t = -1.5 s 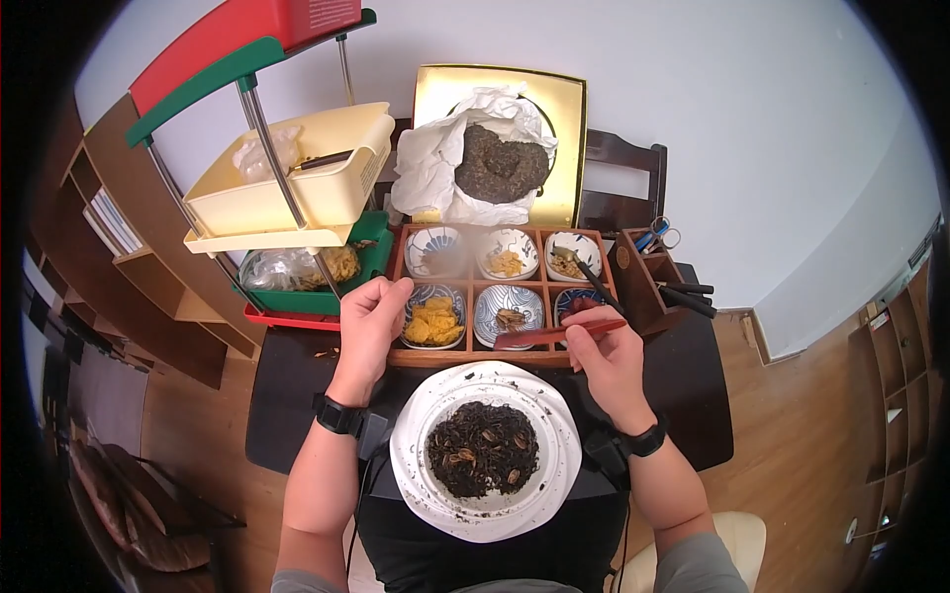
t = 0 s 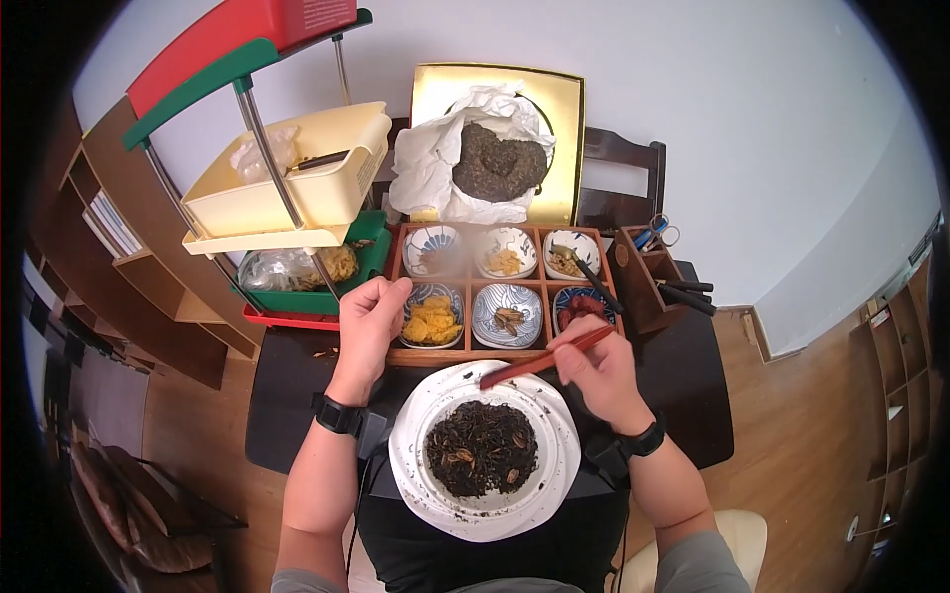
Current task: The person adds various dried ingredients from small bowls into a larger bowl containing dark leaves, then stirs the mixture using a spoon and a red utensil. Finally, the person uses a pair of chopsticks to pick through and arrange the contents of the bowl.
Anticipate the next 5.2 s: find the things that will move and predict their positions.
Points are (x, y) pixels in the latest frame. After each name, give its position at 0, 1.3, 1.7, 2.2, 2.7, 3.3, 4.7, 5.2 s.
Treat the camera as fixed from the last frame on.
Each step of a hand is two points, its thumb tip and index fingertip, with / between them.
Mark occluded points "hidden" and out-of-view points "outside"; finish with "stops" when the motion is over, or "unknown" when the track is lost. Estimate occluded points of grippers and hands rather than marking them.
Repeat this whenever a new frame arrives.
red wooden tea tongs: (545, 359) (516, 401) (521, 400) (519, 400) (514, 401) (566, 320) (509, 407) (508, 408)
right hand: (559, 352)/(553, 346) (523, 401)/(519, 396) (527, 403)/(520, 394) (524, 402)/(517, 396) (521, 405)/(514, 399) (578, 322)/(573, 314) (518, 415)/(506, 400) (516, 414)/(506, 402)

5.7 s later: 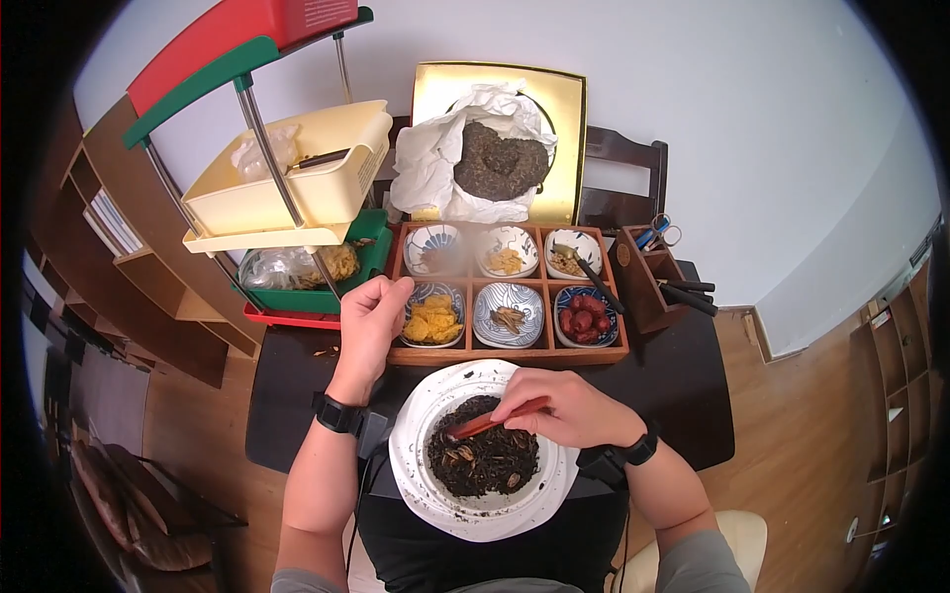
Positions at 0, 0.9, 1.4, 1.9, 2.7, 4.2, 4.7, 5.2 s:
red wooden tea tongs: (499, 418) (502, 411) (537, 357) (553, 331) (496, 423) (525, 384) (561, 317) (554, 334)
right hand: (513, 427)/(499, 418) (512, 417)/(499, 409) (552, 360)/(546, 353) (560, 335)/(557, 324) (507, 432)/(495, 420) (537, 377)/(534, 370) (575, 318)/(574, 309) (563, 335)/(560, 325)

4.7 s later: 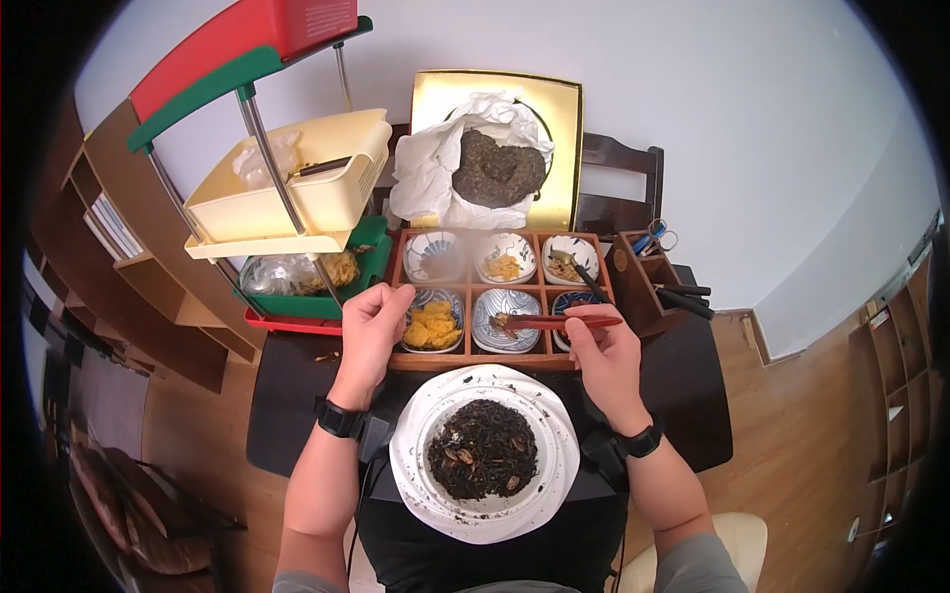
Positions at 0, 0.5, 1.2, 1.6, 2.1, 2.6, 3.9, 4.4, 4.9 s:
red wooden tea tongs: (558, 322) (552, 338) (516, 412) (505, 420) (504, 426) (506, 413) (507, 409) (498, 429) (498, 433)
right hand: (572, 322)/(570, 314) (560, 340)/(557, 330) (525, 415)/(514, 405) (514, 428)/(504, 417) (507, 434)/(502, 422) (513, 424)/(508, 410) (508, 414)/(511, 402) (495, 445)/(499, 428) (497, 456)/(499, 434)

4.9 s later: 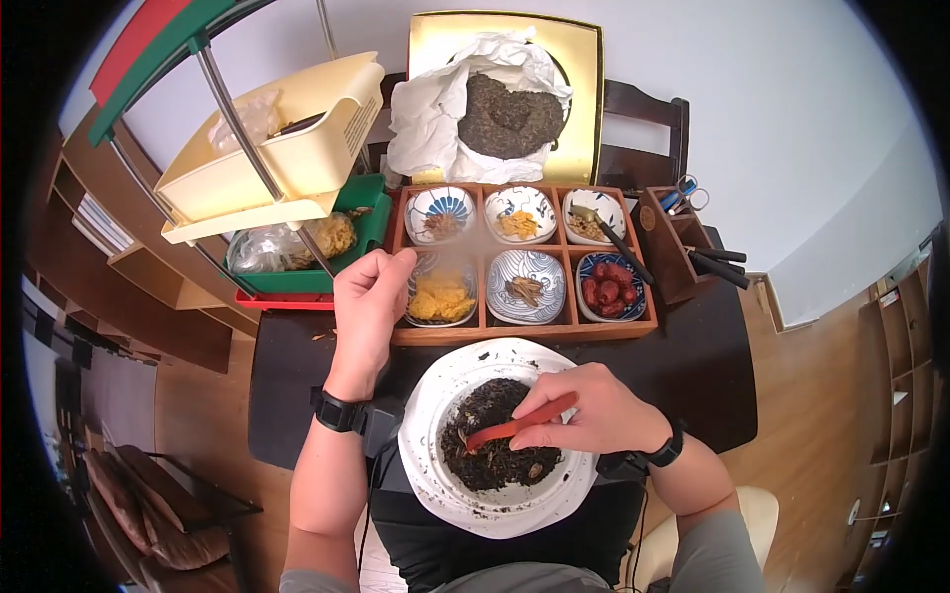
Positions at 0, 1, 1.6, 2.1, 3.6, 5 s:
red wooden tea tongs: (521, 423) (518, 427) (515, 422) (522, 440) (488, 430) (499, 437)
right hand: (521, 449)/(522, 423) (519, 446)/(520, 427) (521, 443)/(515, 420) (548, 446)/(529, 434) (520, 435)/(497, 425) (531, 439)/(515, 428)

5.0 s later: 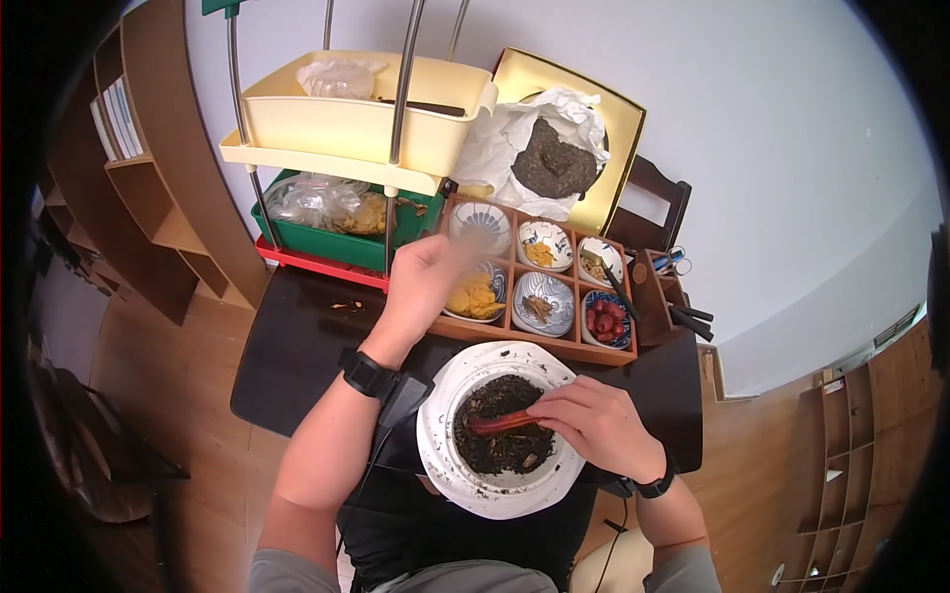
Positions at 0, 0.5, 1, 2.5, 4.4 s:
red wooden tea tongs: (522, 418) (524, 415) (549, 386) (536, 414) (522, 433)
right hand: (549, 423)/(540, 411) (553, 420)/(547, 407) (583, 391)/(582, 379) (559, 426)/(560, 413) (544, 449)/(544, 436)

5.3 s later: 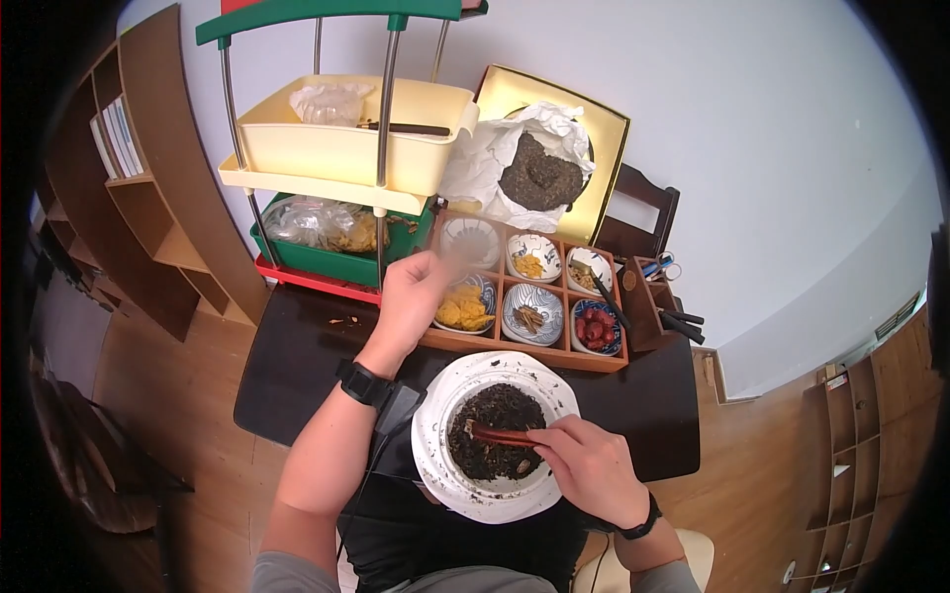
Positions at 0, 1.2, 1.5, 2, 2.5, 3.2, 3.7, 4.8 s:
red wooden tea tongs: (520, 439) (521, 430) (517, 433) (513, 444) (541, 414) (563, 432) (560, 448) (555, 449)
right hand: (542, 451)/(539, 437) (545, 444)/(542, 430) (541, 443)/(538, 430) (537, 454)/(533, 441) (573, 424)/(568, 411) (596, 440)/(590, 426) (586, 454)/(580, 442) (586, 459)/(581, 445)

